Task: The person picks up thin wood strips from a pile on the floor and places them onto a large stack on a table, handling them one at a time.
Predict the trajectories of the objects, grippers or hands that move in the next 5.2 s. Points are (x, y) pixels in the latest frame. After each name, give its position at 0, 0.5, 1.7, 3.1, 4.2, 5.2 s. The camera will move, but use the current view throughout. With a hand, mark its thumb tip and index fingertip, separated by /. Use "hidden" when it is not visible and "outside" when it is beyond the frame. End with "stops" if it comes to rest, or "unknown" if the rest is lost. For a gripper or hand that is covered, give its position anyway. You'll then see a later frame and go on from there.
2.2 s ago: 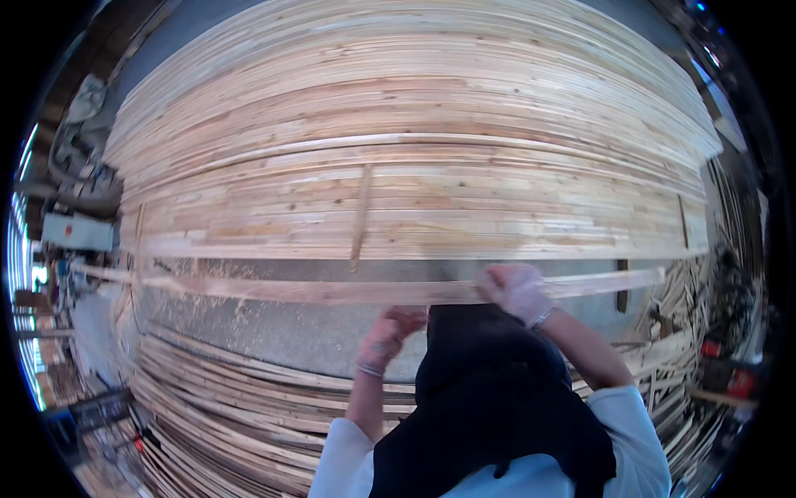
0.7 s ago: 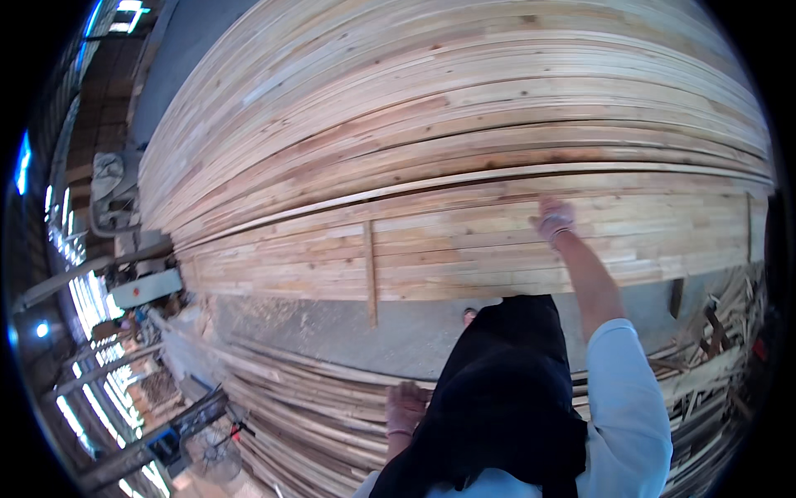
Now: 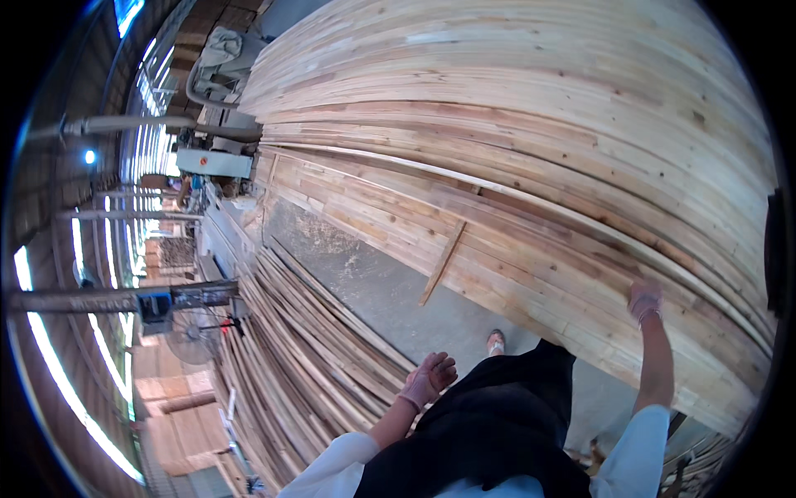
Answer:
thin wood strip: (479, 214) (409, 294) (386, 312) (303, 354) (344, 310) (273, 256)
left hand: (434, 350)/(447, 353) (439, 319)/(459, 324) (420, 351)/(433, 349) (334, 356)/(348, 353) (379, 359)/(389, 355) (345, 329)/(359, 333)
right hand: (638, 300)/(638, 299) (549, 440)/(559, 428) unknown

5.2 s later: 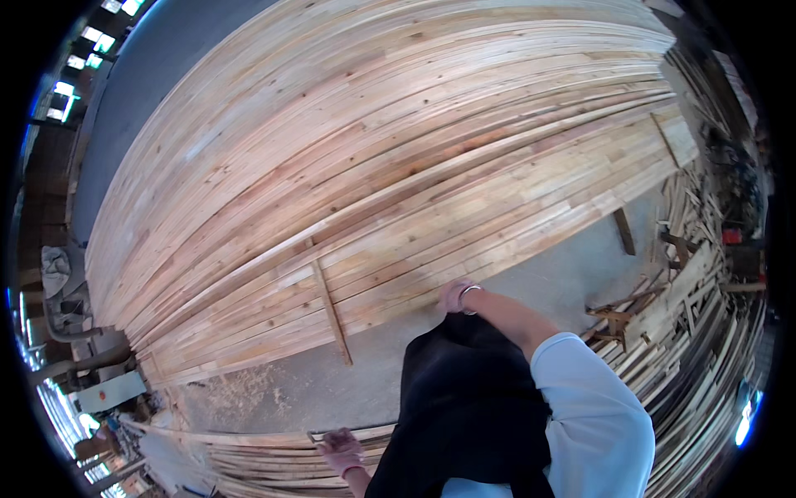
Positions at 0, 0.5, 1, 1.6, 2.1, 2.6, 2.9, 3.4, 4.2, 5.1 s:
thin wood strip: (342, 245) (335, 245) (324, 304) (305, 391) (309, 405) (330, 420) (339, 403) (339, 415) (279, 440) (303, 427)
left hand: (317, 443)/(330, 435) (388, 423)/(398, 423) (376, 396)/(385, 395) (349, 385)/(367, 378) (346, 405)/(358, 400) (371, 407)/(380, 401) (416, 395)/(424, 388) (446, 390)/(458, 374) (293, 440)/(297, 429) (368, 417)/(372, 405)
right hand: (440, 304)/(447, 298) (455, 188)/(453, 185) (485, 250)/(486, 247) (565, 354)/(566, 337) (578, 350)/(583, 334) (585, 328)/(591, 314) (538, 340)/(538, 324) (449, 385)/(440, 371) (605, 321)/(608, 313) (364, 428)/(365, 413)

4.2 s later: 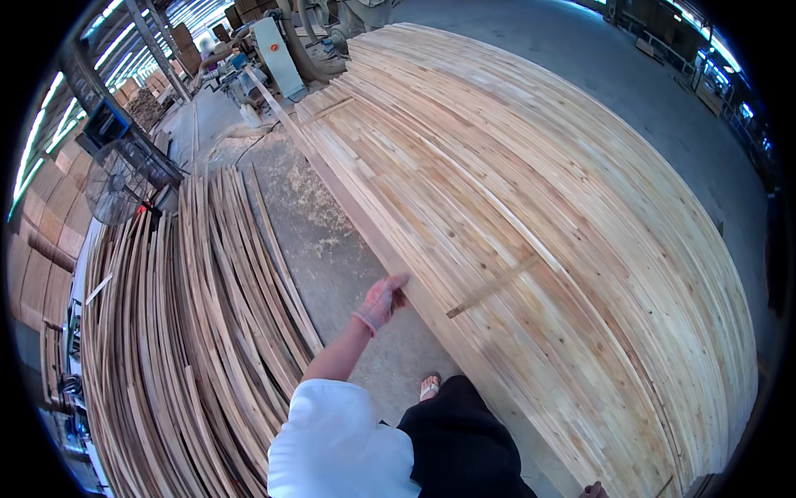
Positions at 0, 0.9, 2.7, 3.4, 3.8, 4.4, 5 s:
thin wood strip: (388, 259) (398, 282) hidden hidden hidden hidden hidden
thin wood strip: (537, 247) (537, 247) (539, 272) (468, 269) (442, 282) (418, 290) (417, 315)
left hand: (406, 278)/(413, 279) (432, 348)/(440, 350) (466, 365)/(467, 375) (487, 338)/(491, 346) (483, 347)/(485, 346) (459, 335)/(463, 337) (459, 381)/(462, 384)
right hand: (591, 487)/(588, 490) (452, 349)/(458, 346) (594, 361)/(595, 358) (541, 442)/(547, 437) outside/(548, 497) outside (520, 464)/(528, 460)

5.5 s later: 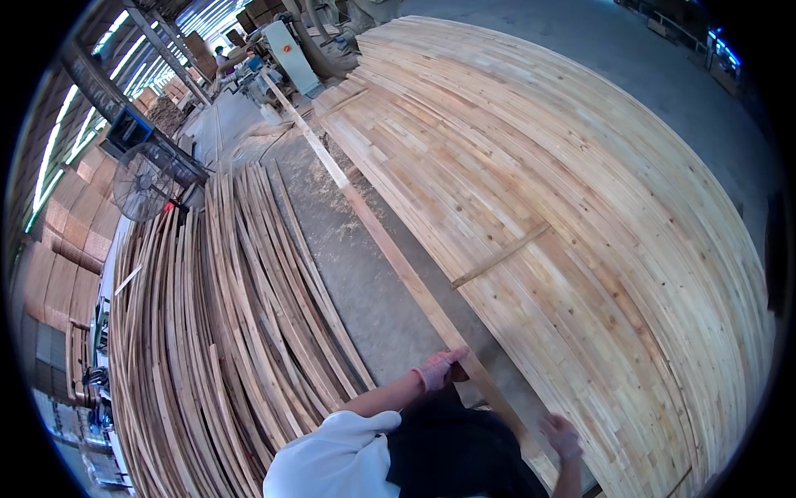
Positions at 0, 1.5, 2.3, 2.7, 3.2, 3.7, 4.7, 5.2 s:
thin wood strip: (408, 276) (404, 245) (381, 193) (363, 132) hidden hidden hidden hidden
thin wood strip: hidden hidden hidden (578, 232) (567, 225) (533, 235) (398, 221) (391, 246)
left hand: (464, 348)/(470, 354) (413, 294)/(417, 307) (420, 278)/(425, 291) (413, 267)/(429, 273) (440, 319)/(450, 331) (472, 303)/(478, 312) (422, 279)/(448, 293) (415, 293)/(447, 305)
right hand: (544, 426)/(549, 423) (498, 366)/(507, 371) (473, 333)/(478, 341) (536, 344)/(538, 353) (617, 310)/(622, 304) (587, 346)/(587, 347) (507, 482)/(520, 482) (527, 481)/(535, 483)

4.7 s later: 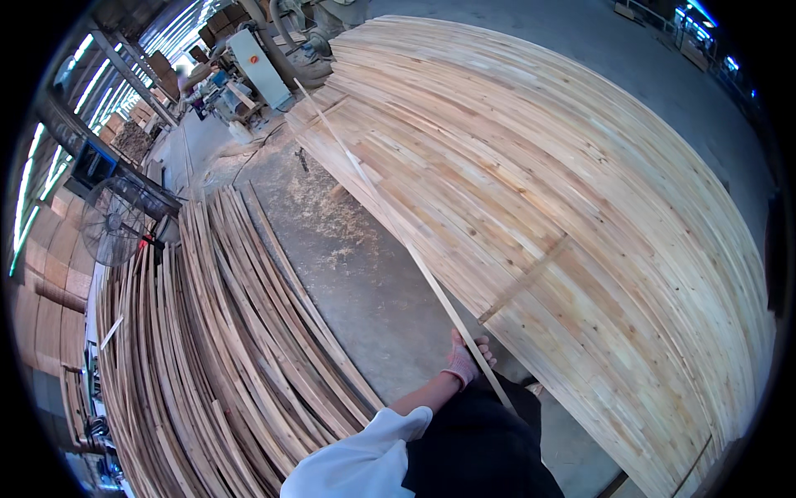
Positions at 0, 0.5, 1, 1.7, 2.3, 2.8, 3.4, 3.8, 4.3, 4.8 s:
thin wood strip: (429, 276) (425, 309) (447, 340) (438, 309) (406, 237) (451, 297) (404, 261) (375, 208) hidden hidden
left hand: (452, 328)/(484, 341) (448, 347)/(485, 354) (501, 401)/(509, 405) (436, 292)/(442, 293) (417, 257)/(438, 256) (489, 360)/(493, 358) (450, 323)/(463, 335) (445, 312)/(453, 320) (451, 346)/(471, 356) (482, 326)/(498, 340)
right hand: outside (579, 497)/(584, 496) (556, 460)/(564, 449) (644, 497)/outside (600, 398)/(597, 410) (520, 368)/(527, 366) (516, 381)/(517, 381) (549, 349)/(552, 350) (628, 316)/(626, 320) (635, 310)/(635, 309)

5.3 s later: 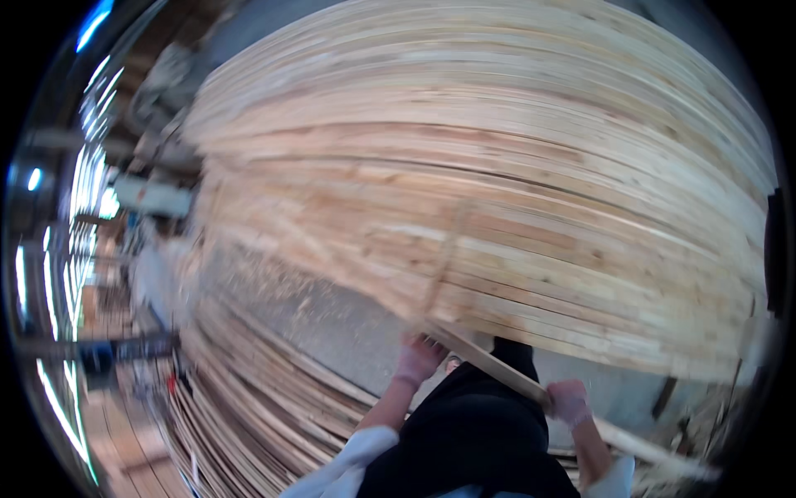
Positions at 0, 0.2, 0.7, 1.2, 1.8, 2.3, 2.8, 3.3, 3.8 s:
thin wood strip: (398, 305) (365, 309) (314, 355) (336, 383) (367, 378) (358, 375) (270, 365) (296, 351) (342, 362)
left hand: (406, 330)/(435, 326) (402, 329)/(429, 328) (365, 367)/(379, 379) (370, 387)/(388, 393) (445, 408)/(471, 403) (412, 402)/(426, 399) (266, 332)/(276, 324) (320, 351)/(332, 351) (400, 384)/(413, 379)
right hand: (550, 405)/(556, 401) (544, 438)/(557, 425) (560, 486)/(570, 477) (587, 463)/(596, 453) (546, 436)/(555, 425) (625, 430)/(634, 428) (618, 461)/(619, 462) (466, 424)/(483, 427) (447, 407)/(464, 393)

